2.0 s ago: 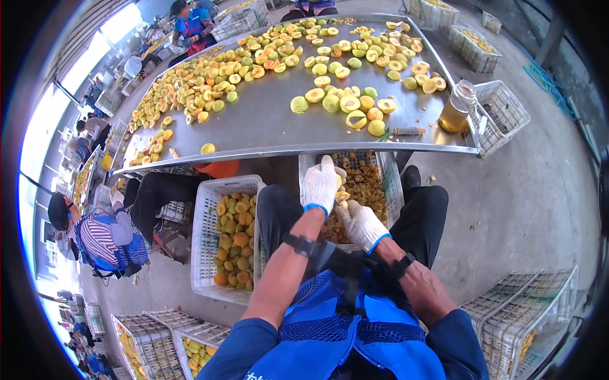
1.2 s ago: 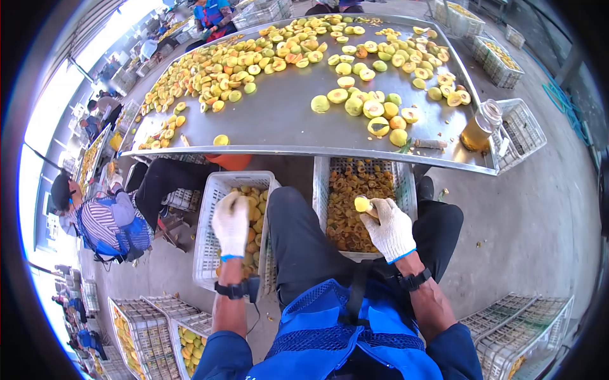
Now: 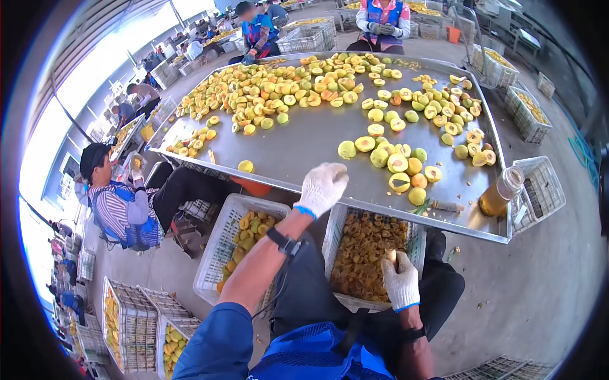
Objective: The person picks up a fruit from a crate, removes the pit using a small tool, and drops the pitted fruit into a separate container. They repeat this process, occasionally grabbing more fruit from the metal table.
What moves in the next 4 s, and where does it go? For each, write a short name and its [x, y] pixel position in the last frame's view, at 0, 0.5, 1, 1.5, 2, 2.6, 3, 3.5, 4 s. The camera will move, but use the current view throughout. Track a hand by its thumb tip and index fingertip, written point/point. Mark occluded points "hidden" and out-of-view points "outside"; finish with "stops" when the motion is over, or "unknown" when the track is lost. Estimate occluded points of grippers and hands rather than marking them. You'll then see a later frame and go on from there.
wooden-handled pitting tool: [392, 257] [390, 261] [384, 248] [385, 239] [380, 251] [369, 251] [363, 252] [359, 258] [362, 265]
yellow-green peach half: [347, 149] [350, 168] [354, 197] [362, 240] [367, 244] [361, 242] [359, 243] [357, 248] [362, 253]
left hand: [343, 177]/[342, 170] [359, 154]/[352, 141] [342, 181]/[365, 180] [354, 222]/[374, 217] [353, 223]/[371, 227] [338, 220]/[364, 224] [341, 224]/[362, 228] [345, 227]/[363, 231] [349, 231]/[372, 239]
right hand: [387, 264]/[389, 258] [386, 263]/[390, 259] [381, 255]/[378, 256] [376, 241]/[383, 231] [374, 255]/[382, 251] [363, 263]/[373, 256] [358, 263]/[371, 256] [353, 269]/[360, 267] [353, 275]/[355, 272]

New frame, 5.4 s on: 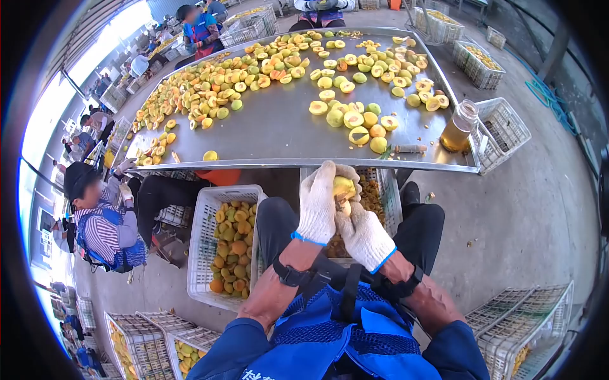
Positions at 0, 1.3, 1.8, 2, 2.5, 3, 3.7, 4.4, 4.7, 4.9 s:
wooden-handled pitting tool: [345, 207] [343, 212] [344, 216] [347, 215] [362, 209] [344, 211] [348, 220] [353, 222] [363, 216] [370, 206]
yellow-green peach half: [344, 189] [341, 199] [343, 202] [330, 199] [292, 191] hidden hidden hidden hidden hidden
left hand: [329, 162]/[350, 174] [338, 178]/[350, 189] [334, 183]/[347, 195] [337, 182]/[345, 197] [279, 163]/[299, 175] [262, 211]/[254, 196] [337, 208]/[338, 204] [346, 221]/[349, 212] [340, 215]/[342, 204] [346, 174]/[346, 169]
right hand: [340, 215]/[343, 214] [339, 218]/[334, 225] [339, 218]/[342, 224] [342, 218]/[347, 222] [355, 216]/[355, 218] [341, 217]/[347, 212] [344, 224]/[350, 220] [354, 229]/[359, 226] [362, 219]/[369, 222] [365, 210]/[370, 209]

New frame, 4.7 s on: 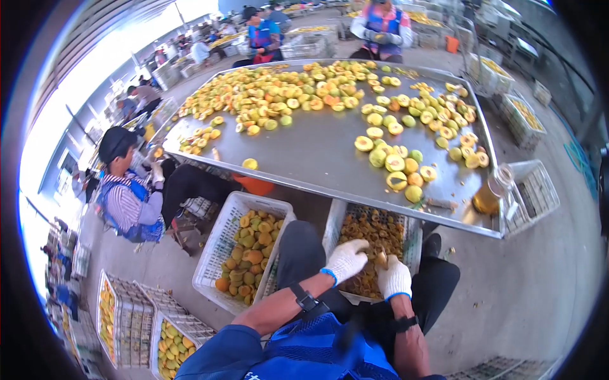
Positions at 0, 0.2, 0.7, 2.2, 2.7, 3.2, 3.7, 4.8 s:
wooden-handled pitting tool: [383, 259] [391, 252] [394, 254] [393, 238] [386, 242] [373, 244] [368, 237] [361, 247]
yellow-green peach half: [395, 163] [395, 163] [396, 162] [373, 211] [368, 229] [358, 235] stops
left hand: [360, 253]/[366, 243] [376, 217]/[377, 212] [398, 161]/[388, 157] [354, 196]/[375, 197] [352, 210]/[372, 213] [341, 211]/[364, 221] [342, 212]/[362, 216] [352, 212]/[363, 219]
right hand: [380, 262]/[387, 266] [386, 254]/[390, 254] [388, 251]/[387, 255] [388, 247]/[388, 246] [383, 251]/[384, 247] [371, 254]/[378, 250] [367, 245]/[371, 243] [355, 253]/[361, 253]

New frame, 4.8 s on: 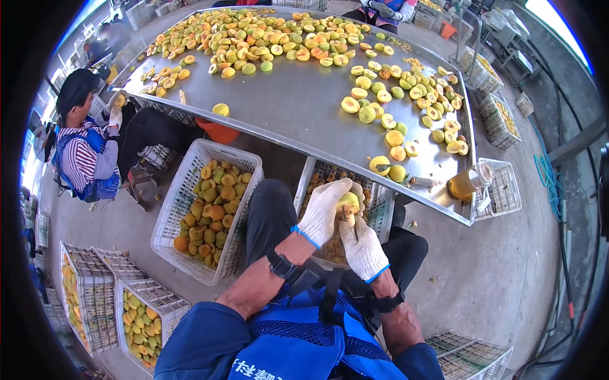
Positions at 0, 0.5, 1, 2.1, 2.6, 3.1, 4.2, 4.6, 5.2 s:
wooden-handled pitting tool: [349, 218] [353, 220] [358, 221] [370, 218] [369, 216] [360, 216] [388, 175] [373, 160] [373, 170]
yellow-green peach half: [347, 203] [354, 204] [360, 206] [374, 202] [372, 202] [364, 202] [330, 201] [326, 216] [330, 218]
left hand: [347, 181]/[358, 190] [354, 184]/[364, 193] [356, 184]/[369, 194] [367, 172]/[382, 188] [371, 173]/[381, 188] [364, 177]/[371, 190] [318, 177]/[334, 183] [316, 195]/[328, 202] [324, 196]/[335, 204]
right hand: [344, 225]/[347, 223] [348, 225]/[348, 222] [353, 226]/[351, 221] [362, 223]/[357, 220] [364, 220]/[359, 221] [349, 223]/[349, 224] [383, 180]/[392, 181] [371, 164]/[378, 160] [431, 188]/[431, 182]

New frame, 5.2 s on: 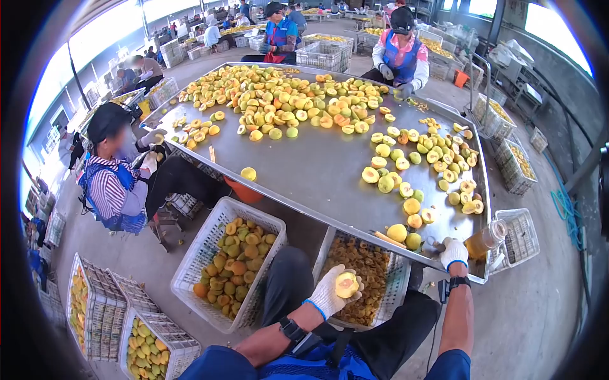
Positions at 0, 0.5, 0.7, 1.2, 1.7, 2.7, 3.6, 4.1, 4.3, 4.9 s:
gray-handled metal loop tool: [435, 247] [393, 269] [370, 282] [362, 287] [356, 290] [349, 303] [349, 306] [348, 306] [353, 301] [358, 297]
yellow-green peach half: [346, 285] [347, 267] [352, 270] [352, 274] [352, 277] [353, 285] [359, 286] [354, 291] [357, 284] [355, 278]
left hand: [342, 265]/[352, 273] [337, 246]/[352, 251] [341, 250]/[356, 254] [341, 255]/[355, 257] [342, 256]/[357, 261] [344, 259]/[362, 275] [349, 259]/[369, 279] [350, 267]/[366, 278] [355, 262]/[366, 273] [347, 256]/[359, 270]
right hand: [446, 252]/[446, 246] [389, 281]/[386, 280] [367, 293]/[371, 290] [352, 293]/[363, 281] [348, 297]/[359, 284] [341, 308]/[340, 308] [339, 310]/[338, 315] [342, 310]/[341, 315] [346, 305]/[349, 304] [354, 300]/[364, 297]

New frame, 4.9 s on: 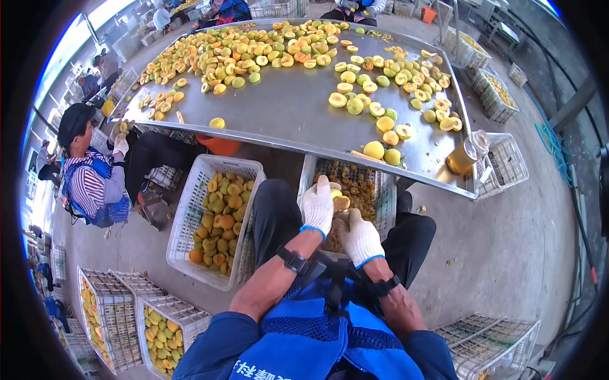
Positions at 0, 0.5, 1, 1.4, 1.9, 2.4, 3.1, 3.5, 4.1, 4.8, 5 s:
wooden-handled pitting tool: [366, 158] [366, 158] [366, 158] [366, 158] [362, 156] [359, 154] [340, 181] [355, 198] [356, 203] [345, 205] [344, 207]
gray-handled metal loop tool: [343, 215] [377, 200] [373, 198] [429, 152] [424, 160] [430, 165] stops
yellow-green peach half: [337, 198] [218, 186] hidden hidden hidden hidden hidden hidden hidden hidden hidden
yellow peach half with leaf: [374, 150] [374, 150] [374, 150] [374, 150] [351, 149] [321, 148] [323, 187] [341, 199] stops
left hand: [324, 175]/[339, 189] [205, 170]/[215, 171] [207, 230]/[204, 236] [279, 144]/[278, 143] [385, 157]/[378, 146] [304, 133]/[329, 136] [317, 174]/[327, 170] [333, 193]/[339, 190] [322, 176]/[338, 173] [323, 175]/[340, 179] [325, 174]/[342, 181]
right hand: [340, 222]/[351, 217] [371, 209]/[376, 206] [365, 209]/[367, 208] [425, 158]/[430, 153] [426, 160]/[430, 152] [361, 155]/[362, 154] [331, 192]/[335, 187] [345, 204]/[346, 201] [354, 212]/[358, 210] [340, 213]/[349, 210] [340, 218]/[348, 215]

